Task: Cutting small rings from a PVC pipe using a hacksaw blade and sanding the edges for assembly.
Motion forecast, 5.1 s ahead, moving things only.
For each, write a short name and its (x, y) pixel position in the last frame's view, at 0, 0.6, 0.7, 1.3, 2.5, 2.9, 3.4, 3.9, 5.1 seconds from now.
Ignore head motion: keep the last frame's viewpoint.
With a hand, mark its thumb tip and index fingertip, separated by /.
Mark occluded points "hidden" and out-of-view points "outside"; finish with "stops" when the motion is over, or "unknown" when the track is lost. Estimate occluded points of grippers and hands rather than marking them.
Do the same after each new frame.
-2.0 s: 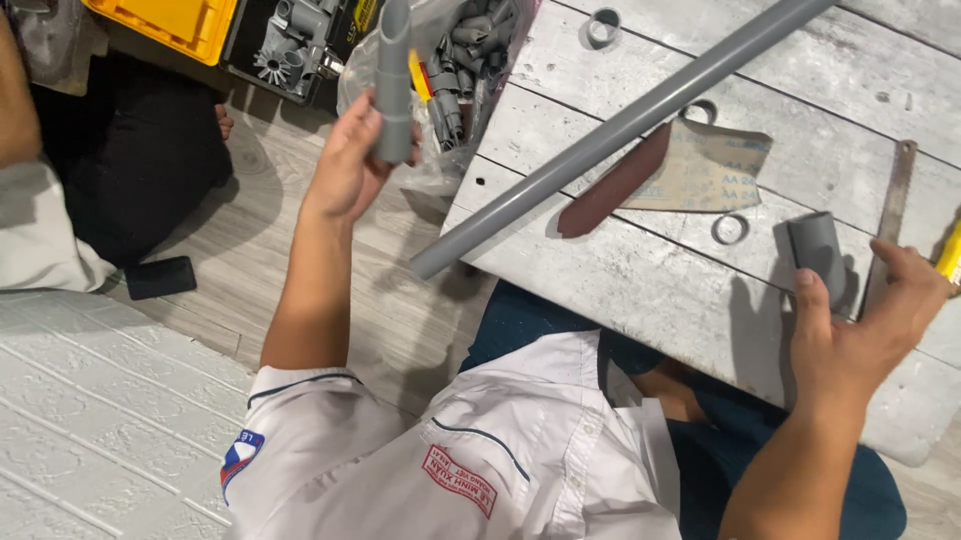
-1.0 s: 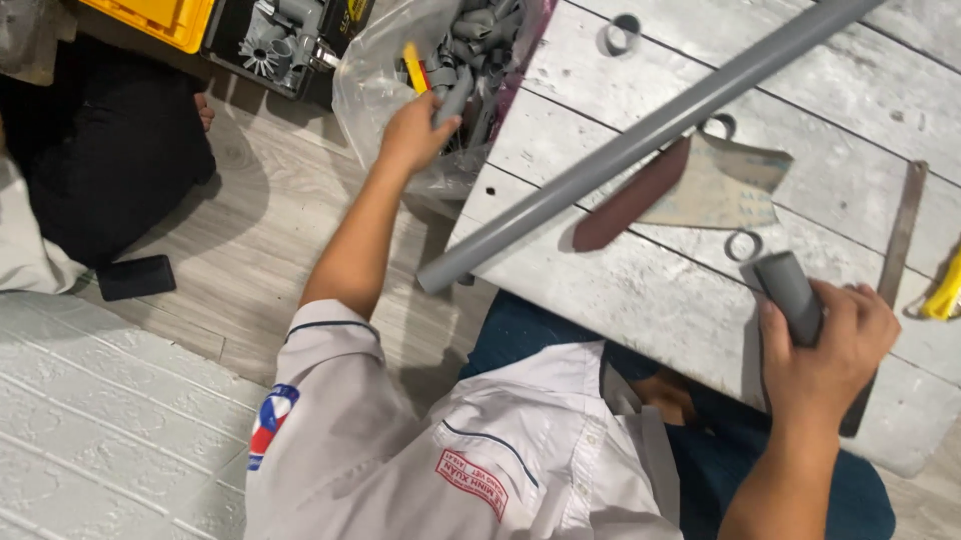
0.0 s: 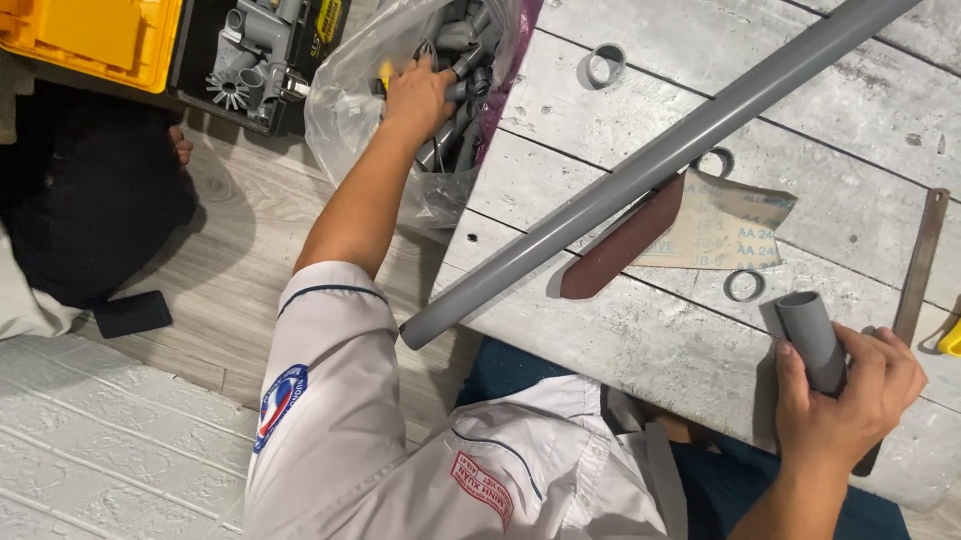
wide short gray PVC pipe: (812, 342) (810, 347) (810, 348) (810, 346) (816, 348) (819, 352) (819, 353) (816, 351) (842, 345)
small gray PVC fitting: hidden (405, 72) (407, 65) (441, 80) hidden hidden hidden hidden hidden
small gray PVC connector: hidden hidden hidden hidden (382, 12) (378, 16) (374, 21) (388, 71) hidden
left hand: (443, 105)/(447, 77) (419, 81)/(418, 62) (421, 71)/(415, 65) (435, 92)/(431, 68) (404, 27)/(392, 3) (390, 40)/(397, 10) (395, 38)/(377, 8) (383, 89)/(386, 59) (432, 57)/(426, 27)
right hand: (787, 348)/(835, 331) (785, 355)/(833, 339) (784, 357)/(832, 341) (784, 353)/(834, 339) (787, 354)/(845, 338) (794, 356)/(846, 339) (796, 360)/(845, 341) (791, 357)/(841, 341) (815, 357)/(870, 340)

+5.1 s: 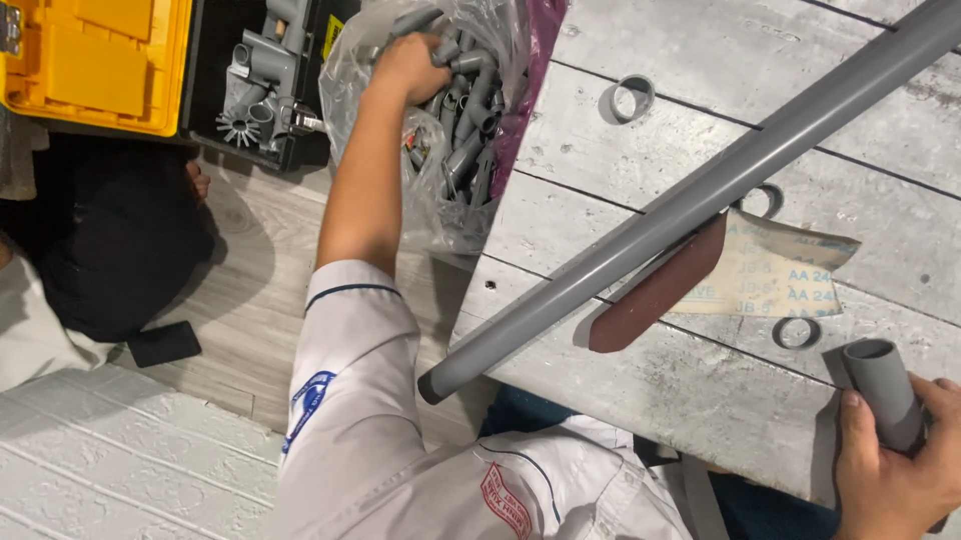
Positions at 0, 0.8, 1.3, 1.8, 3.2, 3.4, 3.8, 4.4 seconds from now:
wide short gray PVC pipe: (884, 391) (834, 411) (826, 411) (838, 409) (833, 410) (842, 412) (837, 412) (903, 478)
long-stemmed T-shaped PVC assembly: (446, 50) (377, 120) (394, 66) hidden hidden hidden hidden hidden
narrow gray PVC pipe with notched end: hidden hidden hidden (454, 146) (403, 91) hidden hidden hidden
left hand: (441, 77)/(434, 45) (336, 116)/(350, 111) (383, 85)/(374, 69) (458, 168)/(460, 135) (419, 136)/(409, 84) (433, 91)/(420, 54) (471, 97)/(458, 49) (354, 128)/(331, 108)
right hand: (853, 401)/(917, 389) (814, 401)/(863, 387) (808, 400)/(857, 391) (822, 404)/(874, 392) (820, 406)/(873, 391) (827, 407)/(880, 395) (819, 406)/(884, 391) (810, 435)/(899, 448)

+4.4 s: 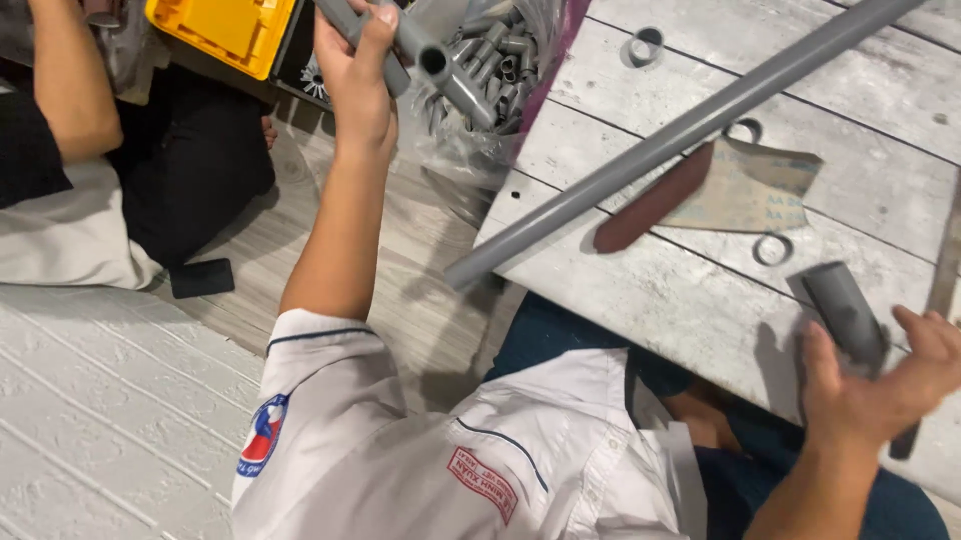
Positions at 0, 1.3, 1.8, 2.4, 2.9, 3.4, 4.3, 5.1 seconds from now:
gray PVC tee fitting: (432, 63) (737, 310) (810, 336) (705, 304) (673, 235) (704, 350) (626, 278) (611, 249)
medium gray PVC pipe piece: (360, 42) (710, 255) (731, 228) (780, 295) (780, 295) (780, 295) (780, 295) (736, 263)
narrow gray PVC pipe with notched end: hidden (696, 282) (691, 236) (709, 268) (731, 306) stops
short gray PVC stub: hidden hidden hidden hidden (787, 307) (855, 333) stops
left hand: (385, 21)/(367, 5) (735, 275)/(720, 236) (705, 229)/(728, 190) (671, 272)/(717, 297) (684, 226)/(699, 201) (691, 356)/(718, 335) (607, 257)/(654, 263) (599, 249)/(615, 205)
right hand: (811, 319)/(895, 311) (719, 351)/(768, 324) (862, 397)/(782, 350) (710, 343)/(687, 352) (763, 292)/(790, 284) (751, 371)/(753, 389) (768, 296)/(792, 282) (717, 212)/(733, 204)

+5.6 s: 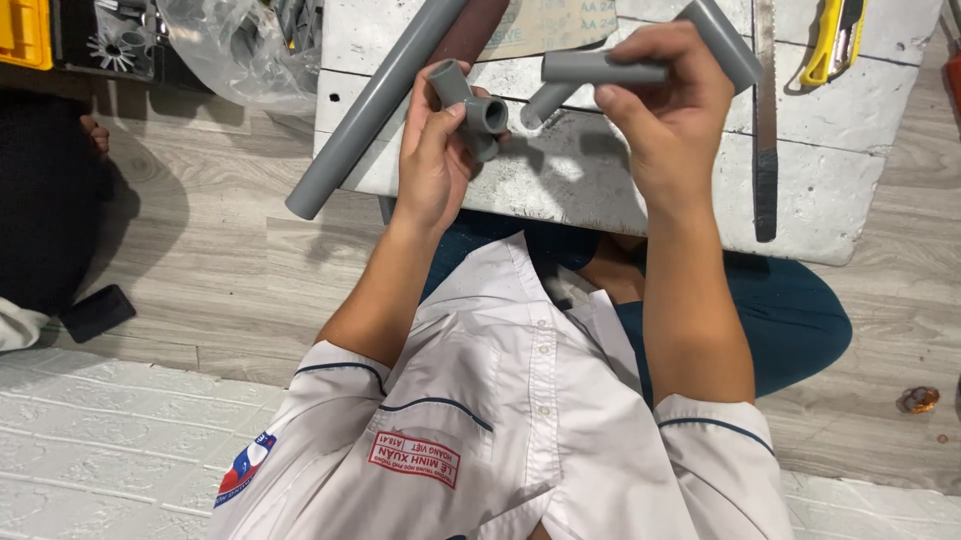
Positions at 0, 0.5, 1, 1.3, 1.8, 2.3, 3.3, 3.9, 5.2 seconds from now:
wide short gray PVC pipe: (725, 42) (725, 42) (725, 42) (725, 42) (720, 25) (605, 152) (747, 72) (730, 62) outside
gray PVC tee fitting: (470, 111) (486, 97) (503, 97) (509, 95) (515, 98) (556, 122) (518, 102) (529, 71) (453, 36)
medium gray PVC pipe piece: (604, 67) (678, 51) outside outside stops
clear plastic bag of PVC fittings: (245, 51) (245, 51) (245, 51) (245, 51) (245, 51) (245, 51) (245, 51) (245, 51) (258, 32)
left hand: (460, 115)/(460, 64) (500, 119)/(472, 83) (514, 124)/(491, 82) (515, 128)/(492, 81) (504, 101)/(513, 49) (560, 140)/(565, 82) (518, 127)/(497, 80) (532, 101)/(508, 51) (255, 101)/(242, 91)
right hand: (596, 96)/(622, 57) (713, 73)/(719, 71) outside (726, 17)/outside (698, 64)/(736, 6) (578, 170)/(602, 136) (742, 85)/(768, 43) (722, 75)/(761, 29) (702, 92)/(729, 60)

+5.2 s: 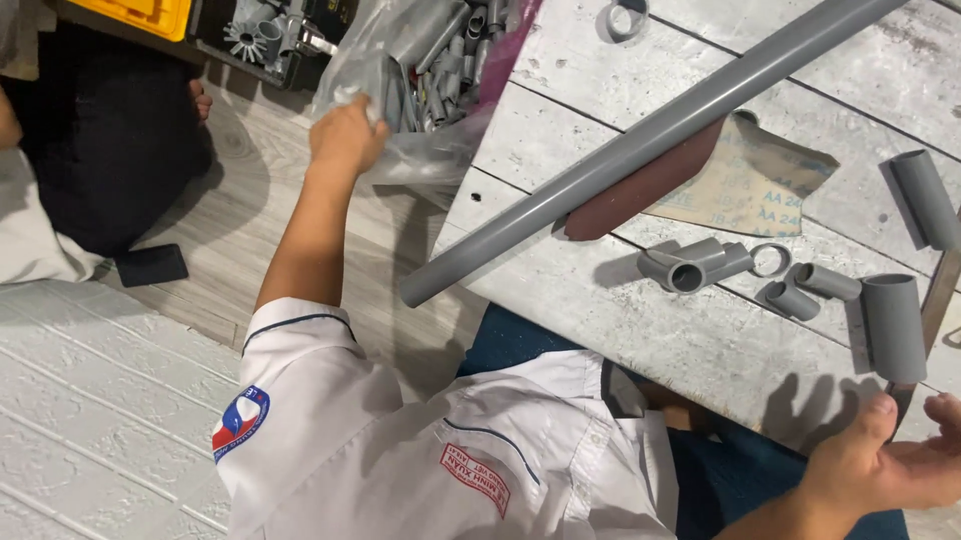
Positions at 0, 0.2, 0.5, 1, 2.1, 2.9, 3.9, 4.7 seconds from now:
gray PVC tee fitting: (679, 267) (679, 267) (679, 267) (679, 267) (679, 267) (679, 267) (679, 267) (908, 402)
curved gray PVC pipe: hidden hidden hidden hidden (377, 62) (380, 66) (426, 14) outside
short narrow gray PVC tube: hidden hidden hidden (370, 81) (352, 70) (343, 44) hidden hidden
left hand: (380, 125)/(367, 106) (383, 119)/(350, 97) (392, 127)/(379, 98) (382, 104)/(371, 77) (378, 91)/(379, 63) (373, 56)/(361, 44) outside (660, 340)/(653, 297)

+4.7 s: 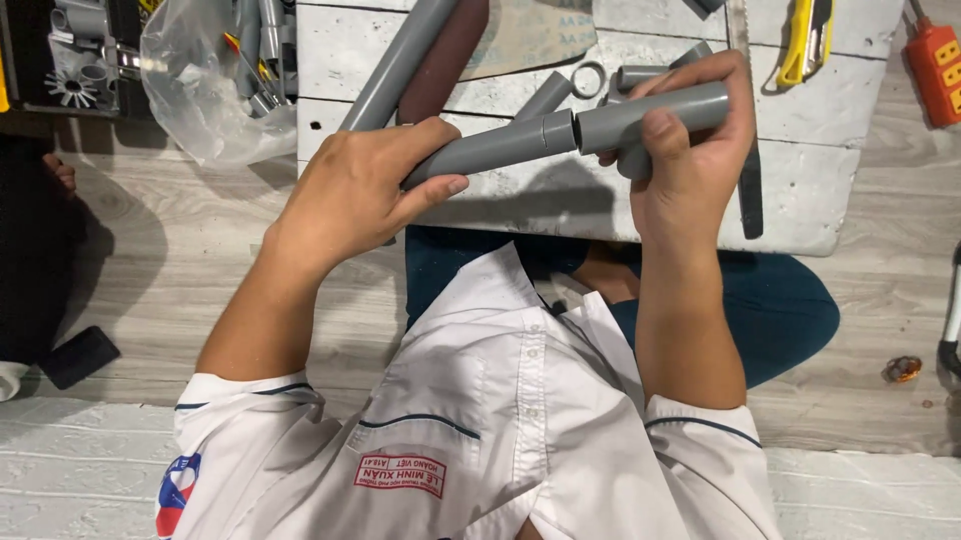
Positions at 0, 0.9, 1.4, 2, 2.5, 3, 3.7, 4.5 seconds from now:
gray PVC tee fitting: (653, 120) (619, 93) (678, 120) (694, 114) (686, 121) (689, 115) (694, 122) (686, 120)
clear plastic bag of PVC fittings: (225, 78) (225, 78) (225, 78) (225, 78) (225, 78) (225, 78) (253, 81) (285, 96)
curved gray PVC pipe: (478, 152) (474, 116) outside outside outside outside outside hidden
left hand: (461, 177)/(446, 145) (464, 185)/(450, 155) (157, 12)/outside (220, 35)/(207, 30) (271, 47)/(261, 3) (230, 52)/(224, 43) (291, 114)/(291, 114) (301, 143)/(268, 99)
right hand: (653, 118)/(676, 87) (649, 102)/(668, 92) (690, 117)/(717, 87) (704, 117)/(717, 85) (698, 120)/(708, 99) (699, 117)/(708, 79) (705, 121)/(702, 109) (695, 121)/(703, 86)

